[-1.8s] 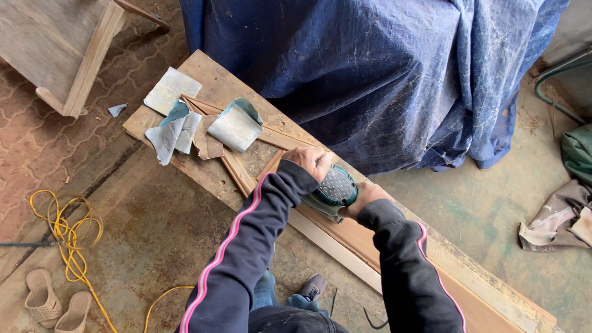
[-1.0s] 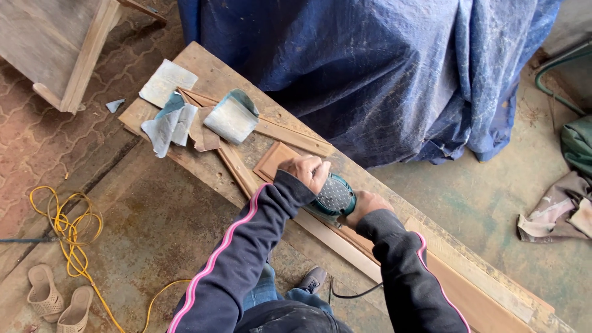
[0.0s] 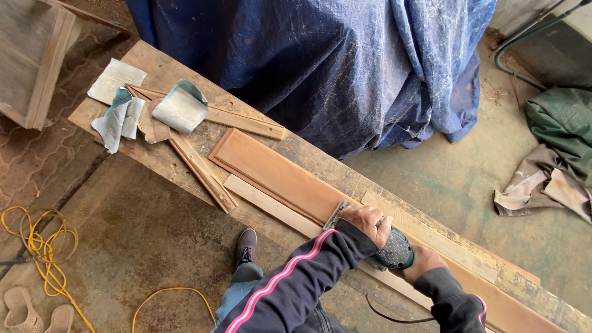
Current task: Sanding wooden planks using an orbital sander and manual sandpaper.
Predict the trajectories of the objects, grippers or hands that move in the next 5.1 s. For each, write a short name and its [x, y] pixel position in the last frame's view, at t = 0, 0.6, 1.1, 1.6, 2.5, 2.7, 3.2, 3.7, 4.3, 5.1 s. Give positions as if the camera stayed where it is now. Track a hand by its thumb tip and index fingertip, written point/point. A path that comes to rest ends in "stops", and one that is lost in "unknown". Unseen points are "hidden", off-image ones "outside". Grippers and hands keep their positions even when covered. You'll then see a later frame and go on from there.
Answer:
teal electric orbital sander: [391, 250] [338, 214] [271, 176] [245, 157] [243, 155] [253, 161] [338, 212] [373, 234] [300, 193] [240, 144]
left hand: [388, 220]/[377, 222] [331, 182]/[323, 189] [260, 141]/[254, 150] [233, 120]/[230, 131] [232, 117]/[228, 128] [241, 126]/[236, 137] [328, 174]/[320, 184] [365, 198]/[357, 207] [289, 157]/[281, 166] [226, 106]/[224, 116]
right hand: [389, 270]/[400, 256] [344, 235]/[353, 221] [280, 199]/[292, 184] [255, 181]/[266, 164] [253, 178]/[264, 163] [262, 185]/[273, 170] [342, 232]/[354, 220] [376, 254]/[387, 242] [307, 214]/[317, 201] [251, 169]/[263, 156]

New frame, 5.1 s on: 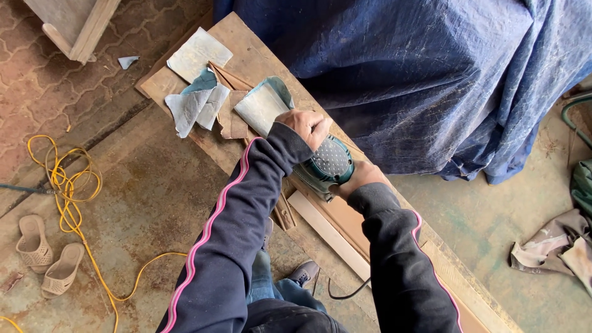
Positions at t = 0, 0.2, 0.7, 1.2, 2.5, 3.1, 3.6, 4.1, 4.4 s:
teal electric orbital sander: [327, 162] [338, 172] [401, 224] [461, 289] [395, 237] [459, 303] [415, 270] [402, 260] [437, 286]
left hand: [329, 119]/[319, 128] [341, 129]/[330, 138] [409, 186]/[394, 192] [478, 258]/[460, 261] [404, 202]/[388, 209] [472, 274]/[458, 276] [427, 239]/[411, 245] [411, 229]/[397, 234] [449, 256]/[435, 260]
right hand: [333, 191]/[344, 177] [342, 199]/[353, 182] [396, 247]/[408, 233] [448, 307]/[461, 297] [396, 262]/[401, 244] [446, 317]/[457, 305] [411, 289]/[420, 275] [400, 283]/[408, 266] [427, 300]/[438, 290]

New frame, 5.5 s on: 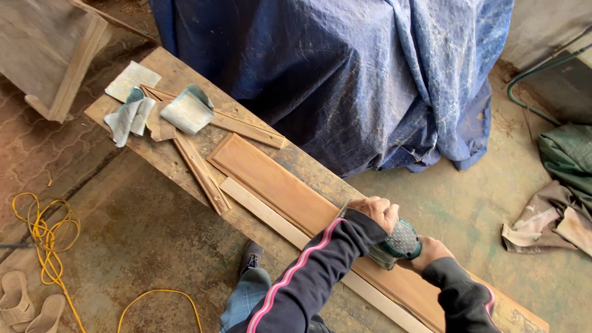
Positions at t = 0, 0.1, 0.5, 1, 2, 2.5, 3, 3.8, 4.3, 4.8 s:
teal electric orbital sander: [398, 240] [383, 231] [324, 194] [264, 157] [348, 224] [460, 300] [491, 332] [381, 231] [338, 200] [401, 252]
left hand: [395, 206]/[384, 212] [379, 195]/[369, 202] [317, 158]/[309, 167] [253, 121]/[247, 135] [347, 191]/[341, 196] [466, 267]/[454, 270] [509, 308]/[491, 299] [397, 200]/[374, 203] [348, 168]/[328, 177] [419, 221]/[394, 222]
right hand: [399, 262]/[407, 248] [386, 253]/[393, 239] [332, 217]/[338, 202] [275, 183]/[285, 171] [358, 252]/[361, 238] [452, 321]/[462, 308] outside [385, 252]/[391, 236] [346, 226]/[355, 210] [400, 273]/[410, 260]

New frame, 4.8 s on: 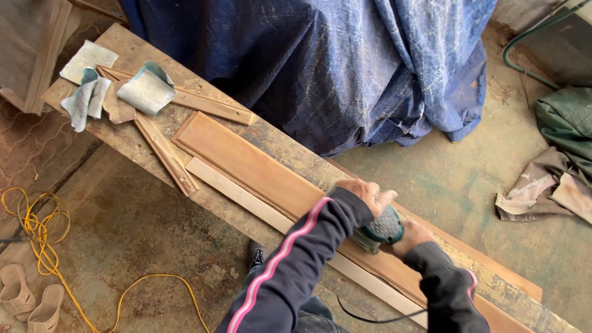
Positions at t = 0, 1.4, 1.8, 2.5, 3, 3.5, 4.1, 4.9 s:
teal electric orbital sander: [380, 226] [293, 190] [237, 155] [262, 173] [326, 219] [371, 243] [290, 195] [397, 252]
left hand: [394, 193]/[372, 195] [296, 158]/[282, 164] [238, 120]/[227, 132] [261, 135]/[250, 145] [327, 185]/[314, 189] [376, 214]/[360, 213] [297, 163]/[283, 171] [401, 223]/[384, 221]
right hand: [380, 246]/[392, 234] [298, 212]/[309, 197] [245, 177]/[257, 161] [270, 194]/[279, 180] [330, 238]/[342, 225] [371, 262]/[383, 249] [296, 217]/[306, 202] [394, 272]/[406, 259]

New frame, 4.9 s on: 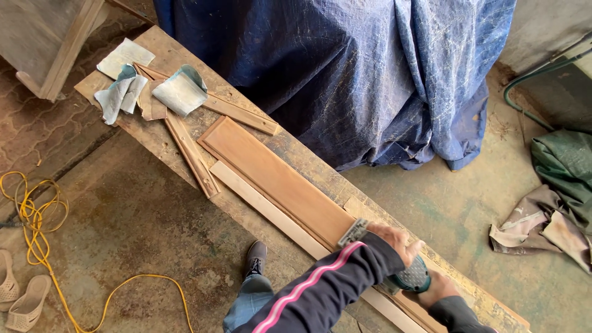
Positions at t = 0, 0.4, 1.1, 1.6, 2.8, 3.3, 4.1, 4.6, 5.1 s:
teal electric orbital sander: [410, 272] [396, 248] [294, 173] [227, 138] [404, 259] [485, 328] [462, 295] [410, 247] [357, 210]
left hand: [420, 244]/[400, 241] [407, 217]/[389, 216] [299, 139]/[286, 148] [230, 103]/[222, 113] [425, 230]/[403, 231] [507, 304]/[477, 290] [482, 271]/[457, 269] [424, 217]/[402, 219] [367, 178]/[348, 185]
right hand: [405, 292]/[416, 280] [392, 267]/[405, 258] [299, 197]/[309, 183] [237, 161]/[244, 148] [404, 281]/[411, 268] outside [456, 314]/[466, 301] [410, 268]/[417, 251] [363, 235]/[368, 217]

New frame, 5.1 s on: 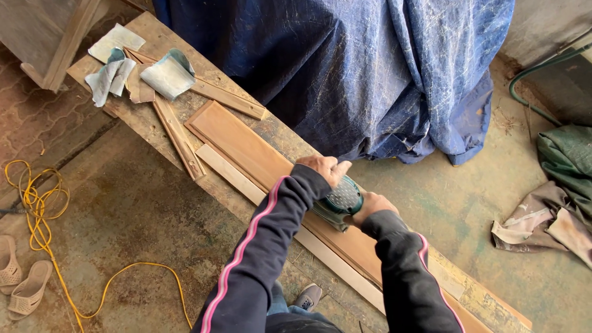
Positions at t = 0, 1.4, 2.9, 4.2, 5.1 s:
teal electric orbital sander: [340, 198] [334, 222] [416, 273] [430, 286] [440, 313]
left hand: [349, 164]/[333, 173] [343, 189]/[328, 194] [435, 243]/[417, 243] [445, 257]/[425, 258] [456, 286]/[437, 282]
right hand: [347, 223]/[353, 206] [335, 241]/[349, 230] [417, 295]/[426, 281] [430, 308]/[435, 292] [437, 329]/[445, 318]

